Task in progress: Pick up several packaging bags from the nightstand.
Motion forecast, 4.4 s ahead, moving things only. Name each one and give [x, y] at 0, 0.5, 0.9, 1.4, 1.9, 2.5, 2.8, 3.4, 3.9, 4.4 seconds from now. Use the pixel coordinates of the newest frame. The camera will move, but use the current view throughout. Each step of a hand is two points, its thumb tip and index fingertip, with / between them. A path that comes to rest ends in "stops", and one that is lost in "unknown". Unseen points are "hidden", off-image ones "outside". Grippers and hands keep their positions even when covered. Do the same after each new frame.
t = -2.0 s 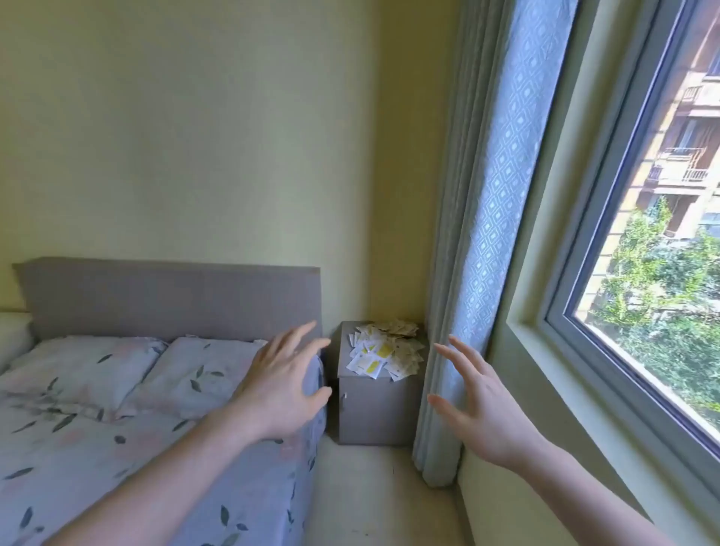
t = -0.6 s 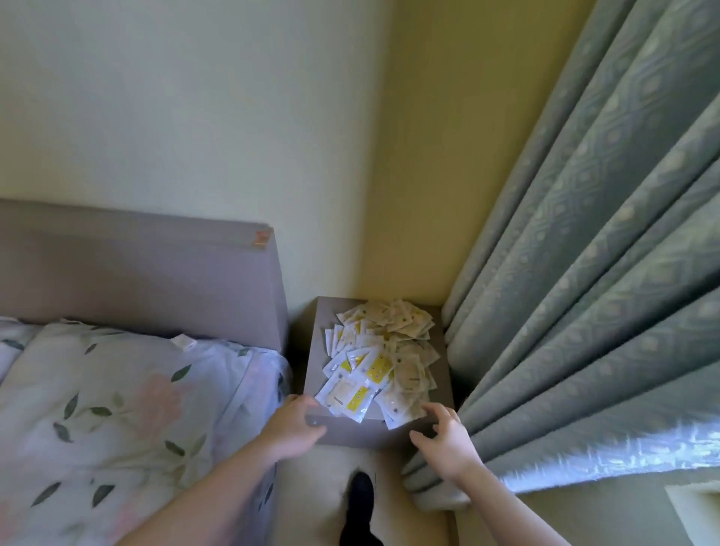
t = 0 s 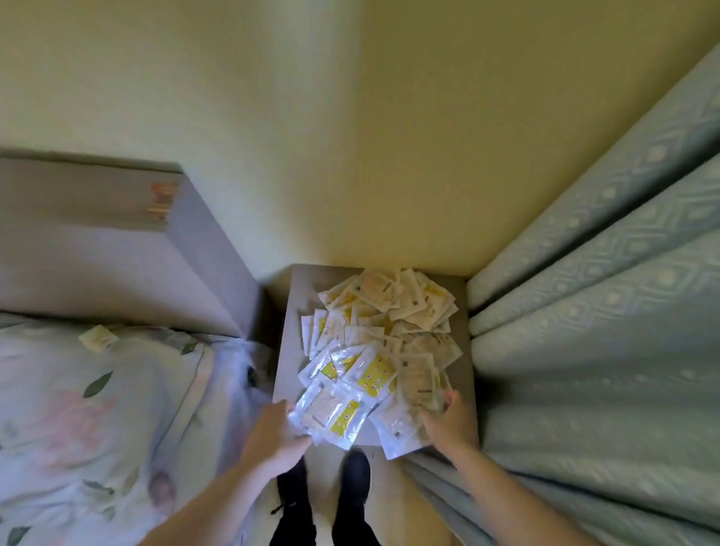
bunch of yellow and white packets: [328, 410] [332, 407] [333, 409] [337, 413] [352, 425] [358, 425] [360, 434] [374, 378] [373, 390] [327, 438]
bunch of clear white packets: [419, 382] [419, 380] [422, 381] [422, 413] [402, 419] [399, 415] [400, 417] [423, 403] [428, 405] [417, 431]
left hand: [311, 436]/[297, 411] [330, 415]/[305, 396] [328, 412]/[308, 414] [322, 408]/[309, 417] [342, 417]/[334, 422] [348, 408]/[340, 417] [352, 417]/[344, 420] [365, 371]/[362, 354] [363, 381]/[359, 389] [308, 443]/[309, 448]
right hand: [418, 408]/[433, 399] [399, 391]/[435, 397] [408, 396]/[431, 395] [420, 434]/[422, 427] [398, 424]/[409, 435] [384, 423]/[396, 426] [386, 426]/[402, 423] [411, 414]/[418, 413] [418, 420]/[422, 415] [432, 461]/[439, 470]

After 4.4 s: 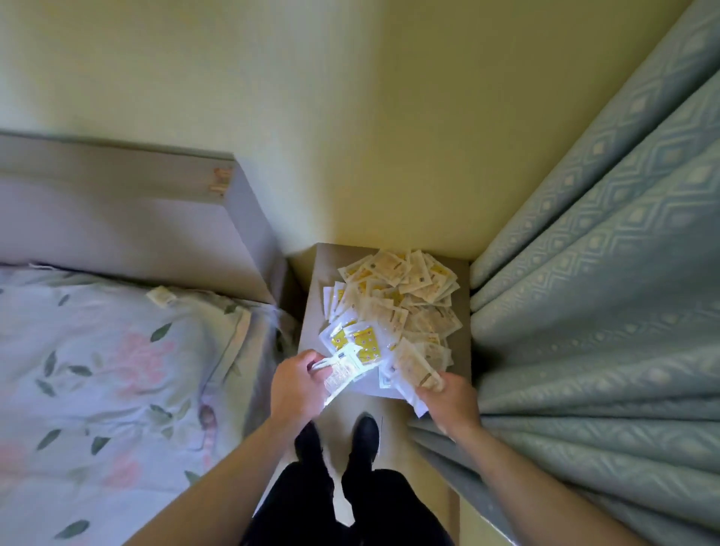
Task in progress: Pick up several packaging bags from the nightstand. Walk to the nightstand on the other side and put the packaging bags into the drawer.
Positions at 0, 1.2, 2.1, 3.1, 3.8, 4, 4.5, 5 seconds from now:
bunch of yellow and white packets: [341, 369] outside hidden hidden hidden hidden hidden hidden
bunch of clear white packets: [412, 370] outside hidden hidden hidden hidden hidden hidden
left hand: [326, 369]/[327, 372] outside unknown
right hand: [422, 391]/[427, 398] outside unknown

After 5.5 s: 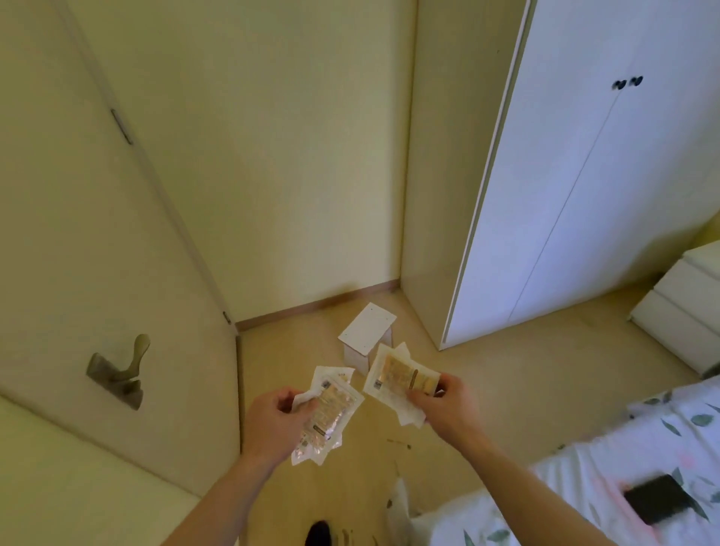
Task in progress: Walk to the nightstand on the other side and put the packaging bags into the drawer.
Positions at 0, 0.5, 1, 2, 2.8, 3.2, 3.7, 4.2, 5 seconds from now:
bunch of yellow and white packets: [326, 414] [395, 304] [526, 247] [678, 208] outside outside outside stops
bunch of clear white packets: [401, 383] [463, 313] [593, 283] outside outside outside outside stops
white nightstand drawer: [691, 292] [691, 292] [691, 292] [691, 292] [691, 292] [691, 292] [691, 292] [718, 293] [698, 298]
left hand: [317, 406]/[316, 407] [389, 289]/[384, 293] [529, 231]/[523, 231] [683, 192]/[678, 192] outside outside outside [703, 247]/[692, 254] [668, 268]/[660, 266]
right hand: [409, 393]/[412, 385] [462, 312]/[467, 309] [595, 276]/[602, 277] outside outside outside outside outside outside

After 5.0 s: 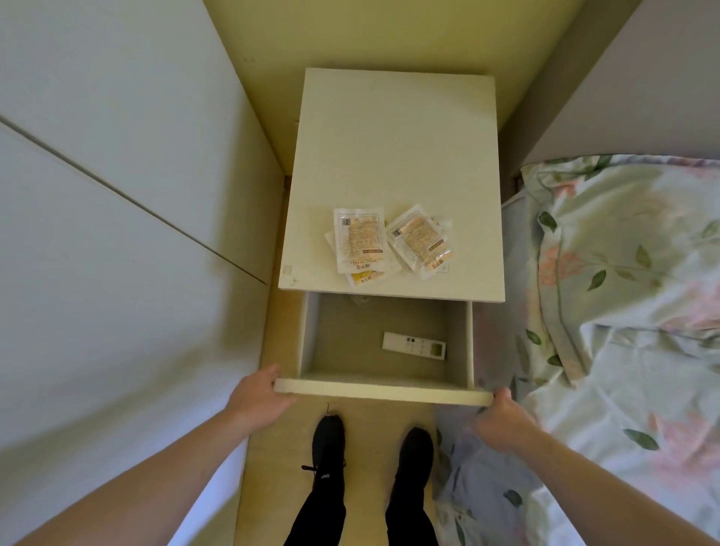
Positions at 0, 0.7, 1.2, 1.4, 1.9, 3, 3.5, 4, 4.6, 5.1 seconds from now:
bunch of yellow and white packets: [361, 245] [361, 245] [367, 247] [362, 250] [362, 250] [387, 271] [366, 374] [368, 384] hidden hidden
bunch of clear white packets: [421, 241] [421, 241] [431, 251] [433, 309] [405, 368] [403, 364] [403, 364] [403, 364] hidden hidden
single clear white packet: hidden hidden hidden [359, 320] [348, 378] [348, 378] hidden hidden hidden hidden
white nightstand drawer: [384, 388] [379, 451] stops
left hand: [295, 395]/[278, 361] [362, 251]/[335, 240] [357, 263]/[358, 266] [349, 334]/[345, 340] [336, 346]/[335, 344] [387, 273]/[377, 266] [369, 375]/[366, 373] [361, 412]/[359, 395] outside unknown
right hand: [475, 418]/[493, 399] [431, 249]/[461, 231] [436, 259]/[440, 258] [437, 321]/[438, 319] [419, 388]/[417, 399] [438, 363]/[439, 347] [460, 404]/[460, 392] [452, 437]/[454, 414] outside unknown

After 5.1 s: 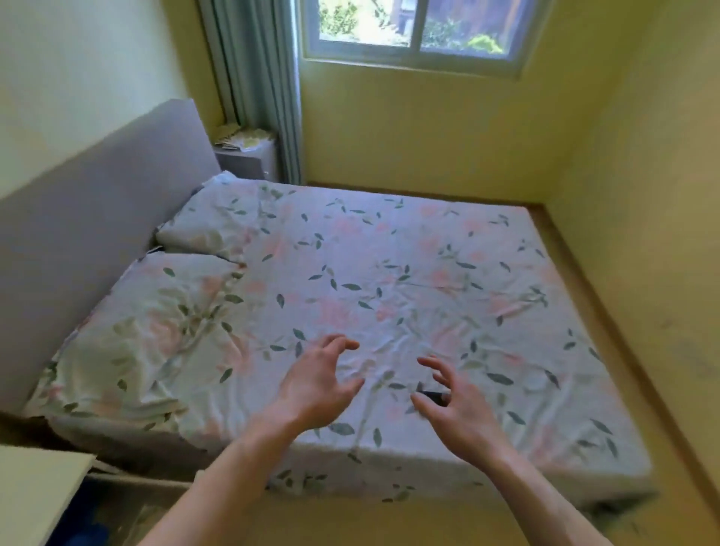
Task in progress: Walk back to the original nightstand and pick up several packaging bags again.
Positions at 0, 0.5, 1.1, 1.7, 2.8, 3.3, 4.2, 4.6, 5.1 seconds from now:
left hand: [364, 374]/[358, 342] [635, 384]/[620, 340] outside outside [667, 112]/[656, 98] [600, 92]/[588, 81] [512, 75]/[502, 70] [472, 81]/[462, 78] [403, 61]/[393, 58]
right hand: [411, 394]/[415, 358] outside outside outside [688, 107]/[681, 93] [615, 79]/[607, 67] [518, 66]/[510, 61] [468, 67]/[458, 63] [405, 59]/[396, 55]

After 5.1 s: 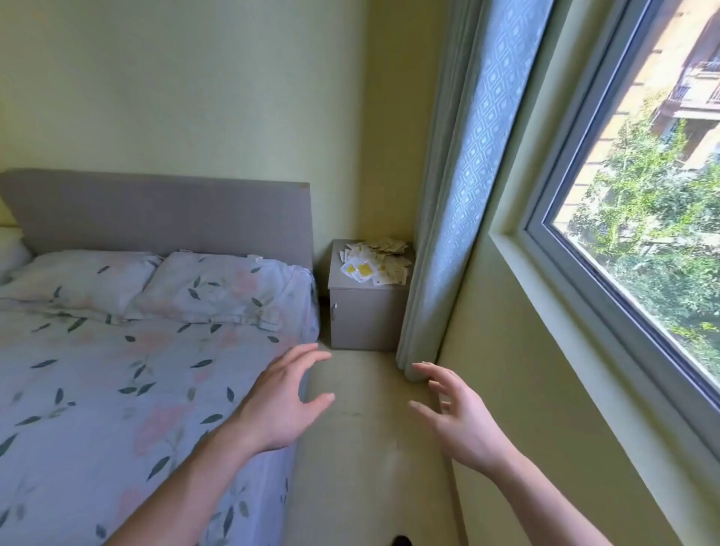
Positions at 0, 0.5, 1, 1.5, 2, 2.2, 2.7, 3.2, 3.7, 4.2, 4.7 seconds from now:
left hand: [334, 389]/[331, 351] [337, 279]/[329, 263] [339, 238]/[335, 231] [353, 236]/[349, 234] [359, 250]/[357, 248] [359, 257]/[356, 254] [365, 271]/[356, 262] [363, 265]/[358, 264] [363, 274]/[360, 272] [362, 274]/[360, 272] [354, 268]/[349, 263]
right hand: [412, 403]/[412, 365] [393, 266]/[389, 249] [384, 239]/[384, 232] [390, 244]/[392, 243] [389, 264]/[395, 265] [387, 270]/[397, 271] [386, 276]/[395, 274] [384, 275]/[396, 274] [383, 276]/[390, 277] [387, 273]/[391, 271] [394, 277]/[402, 280]

